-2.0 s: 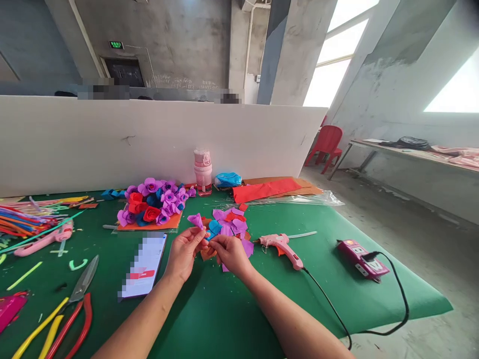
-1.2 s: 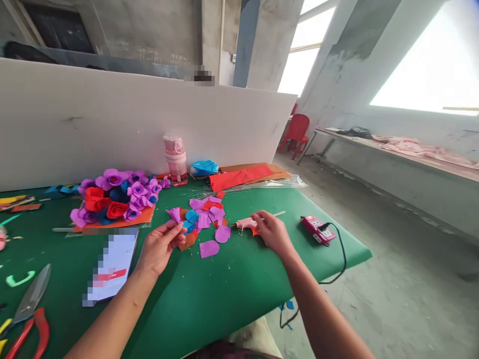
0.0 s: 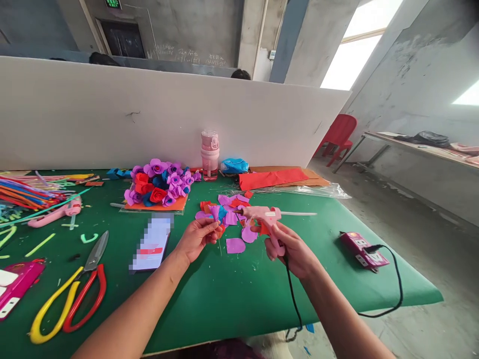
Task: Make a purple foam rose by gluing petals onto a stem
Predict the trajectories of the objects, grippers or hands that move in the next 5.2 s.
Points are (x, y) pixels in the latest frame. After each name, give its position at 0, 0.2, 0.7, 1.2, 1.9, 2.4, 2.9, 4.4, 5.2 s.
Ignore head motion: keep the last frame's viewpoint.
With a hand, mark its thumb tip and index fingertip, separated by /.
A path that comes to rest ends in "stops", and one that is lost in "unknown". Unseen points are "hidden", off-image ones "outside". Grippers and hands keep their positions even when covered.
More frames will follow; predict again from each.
pink hot glue gun with black cord: (265, 217) (262, 218) (255, 218) (250, 218) (247, 218) stops
right hand: (271, 225)/(261, 226) (264, 226)/(258, 230) (257, 230)/(251, 220) (250, 232)/(245, 222) (250, 233)/(245, 224) (252, 232)/(248, 220) (250, 233)/(245, 227) (249, 231)/(245, 220) (248, 235)/(245, 222)

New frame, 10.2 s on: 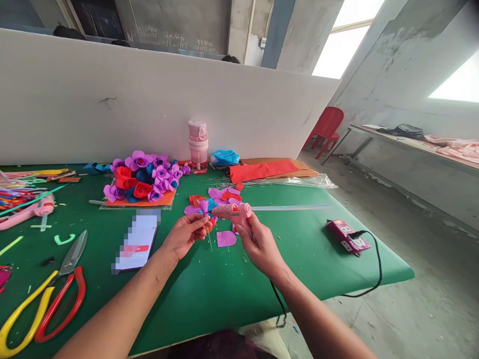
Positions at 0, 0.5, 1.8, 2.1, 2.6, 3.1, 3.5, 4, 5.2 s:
purple foam rose on a wire stem: (204, 206) (204, 207) (205, 207) (205, 207) (209, 212) (204, 209) (199, 281) (216, 331) (223, 331)
pink hot glue gun with black cord: (237, 212) (239, 212) (238, 213) (239, 213) (263, 209) (277, 216) (283, 227) (294, 253) (294, 253)
left hand: (212, 219)/(209, 221) (212, 219)/(209, 220) (212, 220)/(211, 221) (212, 219)/(211, 221) (211, 218)/(210, 219) (211, 218)/(212, 216) (210, 314)/(210, 296) outside/(228, 344) outside
right hand: (239, 226)/(236, 216) (240, 227)/(237, 214) (239, 228)/(236, 217) (241, 227)/(237, 216) (263, 216)/(256, 216) (274, 225)/(277, 230) (276, 231)/(284, 233) (240, 349)/(223, 341) outside/(223, 345)

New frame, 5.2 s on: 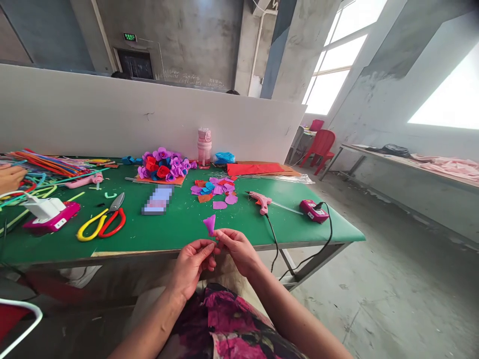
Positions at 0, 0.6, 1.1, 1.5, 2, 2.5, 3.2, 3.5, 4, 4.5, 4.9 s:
purple foam rose on a wire stem: (210, 223) (213, 226) (211, 226) (209, 225) (211, 222) (197, 233) (202, 225) (203, 226) (203, 226) (209, 224) (204, 227)
left hand: (217, 245)/(217, 245) (219, 247)/(220, 248) (218, 246)/(216, 247) (216, 246)/(215, 247) (216, 243)/(218, 247) (203, 230)/(206, 228) (209, 237)/(208, 238) (209, 237)/(210, 240) (210, 239)/(209, 242) (212, 242)/(212, 237) (209, 239)/(211, 243)
right hand: (216, 231)/(210, 236) (216, 237)/(205, 243) (219, 232)/(217, 239) (219, 231)/(217, 237) (211, 237)/(208, 243) (204, 249)/(202, 255) (207, 247)/(206, 255) (207, 247)/(205, 255) (207, 248)/(207, 256) (210, 245)/(211, 254) (209, 249)/(206, 258)

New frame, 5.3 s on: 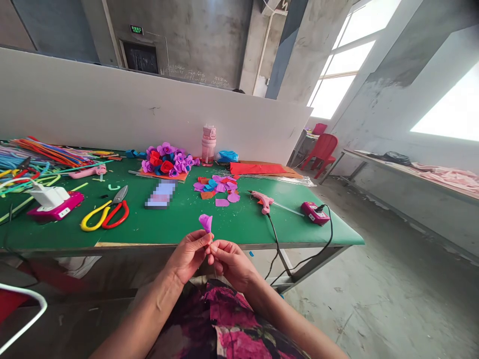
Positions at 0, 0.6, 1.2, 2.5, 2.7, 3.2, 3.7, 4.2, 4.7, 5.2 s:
purple foam rose on a wire stem: (206, 222) (209, 221) (207, 224) (213, 234) (212, 230) (211, 233) (210, 233) (214, 240) (205, 228) (191, 217)
left hand: (215, 237)/(213, 241) (215, 238)/(217, 234) (215, 236)/(211, 239) (218, 245)/(220, 243) (217, 242)/(217, 244) (209, 239)/(212, 237) (211, 240)/(213, 240) (215, 243)/(217, 244) (210, 238)/(212, 238) (201, 232)/(204, 229)
right hand: (213, 246)/(208, 254) (214, 243)/(210, 252) (211, 246)/(208, 253) (215, 247)/(211, 254) (215, 248)/(209, 254) (225, 233)/(217, 239) (220, 235)/(217, 220) (216, 244)/(211, 223) (220, 237)/(221, 221) (221, 236)/(213, 241)

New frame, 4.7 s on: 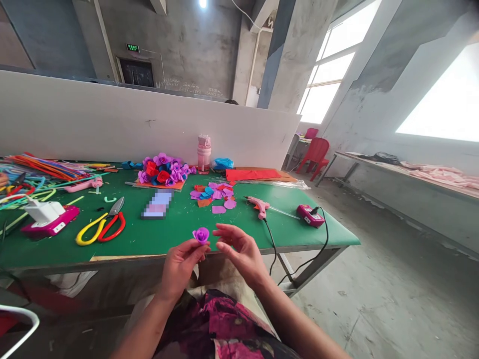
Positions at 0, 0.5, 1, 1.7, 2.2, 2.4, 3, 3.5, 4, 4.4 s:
purple foam rose on a wire stem: (201, 235) (187, 225) (186, 223) (184, 197) (201, 178) (209, 164) (203, 175) stops
left hand: (207, 246)/(209, 245) (197, 240)/(200, 237) (198, 241)/(201, 237) (191, 214)/(193, 214) (207, 189)/(207, 193) (208, 172)/(209, 177) (205, 182)/(207, 185) stops
right hand: (216, 244)/(216, 228) (217, 243)/(210, 248) (215, 245)/(208, 253) (234, 216)/(238, 235) (212, 218)/(212, 219) (211, 199)/(213, 207) (216, 184)/(215, 192) (216, 185)/(214, 189) (220, 194)/(219, 193) (221, 194)/(223, 195)

